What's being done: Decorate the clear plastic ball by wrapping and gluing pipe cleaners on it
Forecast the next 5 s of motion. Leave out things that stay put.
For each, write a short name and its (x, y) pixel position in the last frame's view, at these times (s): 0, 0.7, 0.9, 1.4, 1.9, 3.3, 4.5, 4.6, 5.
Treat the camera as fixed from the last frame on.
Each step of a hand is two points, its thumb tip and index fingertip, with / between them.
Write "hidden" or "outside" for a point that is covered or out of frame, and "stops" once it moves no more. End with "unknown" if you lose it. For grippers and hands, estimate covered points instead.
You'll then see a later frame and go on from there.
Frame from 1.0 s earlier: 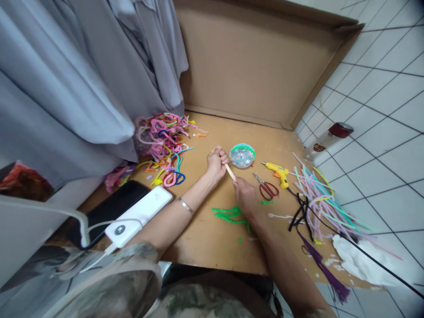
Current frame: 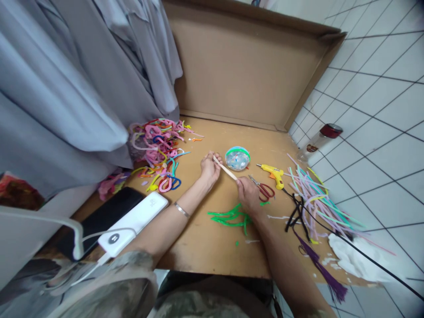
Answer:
cream pipe cleaner: (226, 170) (241, 177) (250, 179) (237, 194) (230, 174) (228, 166) (224, 172) (224, 172) (231, 185)
left hand: (213, 150)/(213, 154) (225, 157)/(227, 156) (247, 177)/(246, 183) (245, 179)/(243, 191) (231, 165)/(230, 167) (232, 166)/(230, 165) (224, 157)/(223, 158) (224, 158)/(224, 158) (239, 170)/(238, 172)
right hand: (238, 180)/(235, 185) (256, 179)/(258, 184) (254, 180)/(256, 185) (243, 179)/(244, 182) (249, 173)/(244, 178) (238, 184)/(239, 189) (231, 192)/(235, 197) (230, 193)/(234, 198) (240, 182)/(236, 181)

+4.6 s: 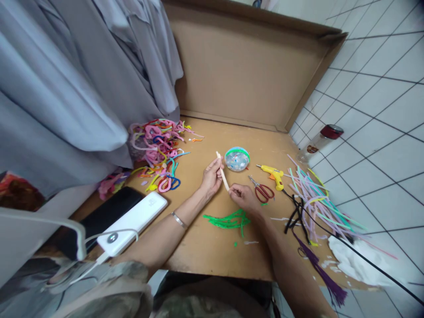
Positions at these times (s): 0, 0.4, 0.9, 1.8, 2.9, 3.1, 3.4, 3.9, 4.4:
cream pipe cleaner: (223, 172) (230, 186) (235, 191) (235, 194) (237, 194) (235, 195) (236, 195) (239, 195) (236, 197)
left hand: (223, 158)/(223, 159) (238, 171)/(237, 173) (246, 179)/(241, 186) (247, 182)/(240, 187) (247, 182)/(243, 189) (247, 182)/(244, 190) (247, 181)/(245, 189) (229, 166)/(230, 174) (168, 165)/(168, 163)
right hand: (229, 194)/(233, 199) (239, 182)/(235, 181) (243, 178)/(241, 178) (244, 177)/(244, 180) (244, 180)/(244, 181) (245, 180)/(248, 182) (244, 178)/(247, 183) (244, 177)/(247, 181) (239, 179)/(242, 183)

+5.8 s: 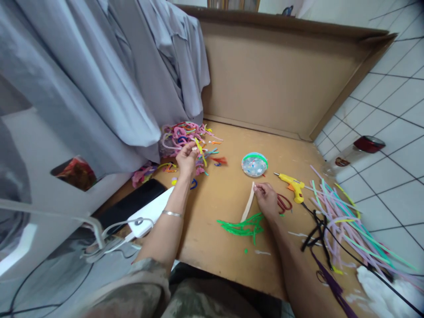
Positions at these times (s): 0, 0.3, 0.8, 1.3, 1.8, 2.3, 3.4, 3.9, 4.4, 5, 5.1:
cream pipe cleaner: (249, 202) (249, 202) (248, 203) (248, 203) (248, 203) (247, 203) (246, 190) (247, 191) (260, 192) stops
yellow pipe cleaner: (200, 150) (196, 147) (190, 161) (185, 177) stops
orange tassel with blue loop: (218, 161) (223, 170) (223, 170) (215, 165) (205, 158) stops
right hand: (255, 187)/(253, 187) (254, 187)/(252, 187) (255, 187)/(252, 187) (255, 188)/(252, 186) (255, 188)/(252, 186) (257, 187)/(254, 189) (252, 192)/(250, 191) (257, 183)/(249, 178) (256, 186)/(259, 177) (256, 187)/(255, 182) (256, 187)/(255, 182)

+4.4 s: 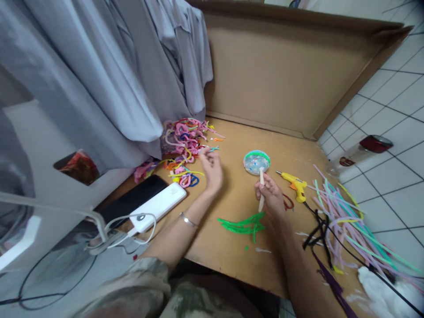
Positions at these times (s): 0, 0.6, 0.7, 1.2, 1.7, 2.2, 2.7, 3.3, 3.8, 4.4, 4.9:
cream pipe cleaner: (262, 190) (261, 190) (261, 190) (259, 188) (255, 189) (252, 190) (245, 186) (254, 179) (250, 182) (253, 190) (254, 190)
pale pink pipe cleaner: hidden hidden (188, 141) (209, 149) (215, 167) (213, 166) (207, 168) (208, 173) stops
left hand: (215, 155)/(211, 150) (189, 147)/(188, 144) (189, 144)/(189, 142) (224, 156)/(224, 155) (242, 175)/(247, 168) (241, 173)/(243, 172) (237, 173)/(239, 175) (237, 172)/(240, 168) (248, 171)/(250, 173) (251, 174)/(253, 177) (251, 172)/(250, 177)

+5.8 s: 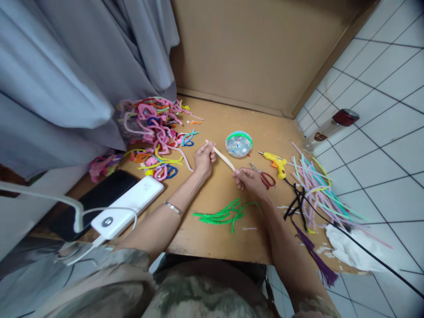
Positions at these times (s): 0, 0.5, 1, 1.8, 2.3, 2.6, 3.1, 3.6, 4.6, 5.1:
cream pipe cleaner: (223, 157) (206, 152) (221, 159) (225, 151) (221, 157) (221, 157) (222, 157) (227, 168) (224, 164) (224, 164)
red-handled scissors: (264, 177) (264, 177) (264, 177) (264, 177) (264, 177) (264, 177) (264, 177) (264, 177) (262, 169) (253, 165)
left hand: (214, 138)/(214, 146) (199, 132)/(200, 145) (211, 135)/(213, 147) (232, 157)/(230, 162) (220, 144)/(219, 146) (220, 143)/(222, 142) (220, 143)/(218, 145) (237, 167)/(239, 164) (232, 152)/(227, 154) (232, 152)/(229, 156)
right hand: (234, 170)/(234, 178) (237, 170)/(240, 178) (235, 167)/(232, 181) (233, 170)/(234, 178) (229, 176)/(232, 183) (230, 176)/(234, 183) (232, 174)/(234, 182) (245, 172)/(247, 178) (259, 170)/(259, 168) (258, 161)/(246, 160)

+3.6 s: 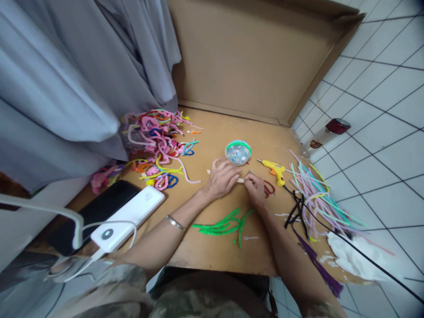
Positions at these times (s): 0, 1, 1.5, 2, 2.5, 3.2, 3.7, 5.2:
red-handled scissors: (266, 187) (262, 176) (253, 174) (246, 179) (248, 178) (248, 181) (248, 181) (256, 178)
left hand: (237, 175)/(239, 173) (231, 161)/(227, 163) (232, 161)/(228, 164) (234, 164)/(229, 168) (238, 169)/(234, 171) (238, 170)/(233, 169) (238, 170)/(233, 169) (241, 176)/(234, 176)
right hand: (244, 180)/(247, 186) (258, 177)/(259, 176) (257, 169)/(246, 168) (253, 173)/(233, 178) (253, 173)/(235, 177) (251, 174)/(237, 181) (251, 174)/(237, 180) (262, 168)/(246, 175)

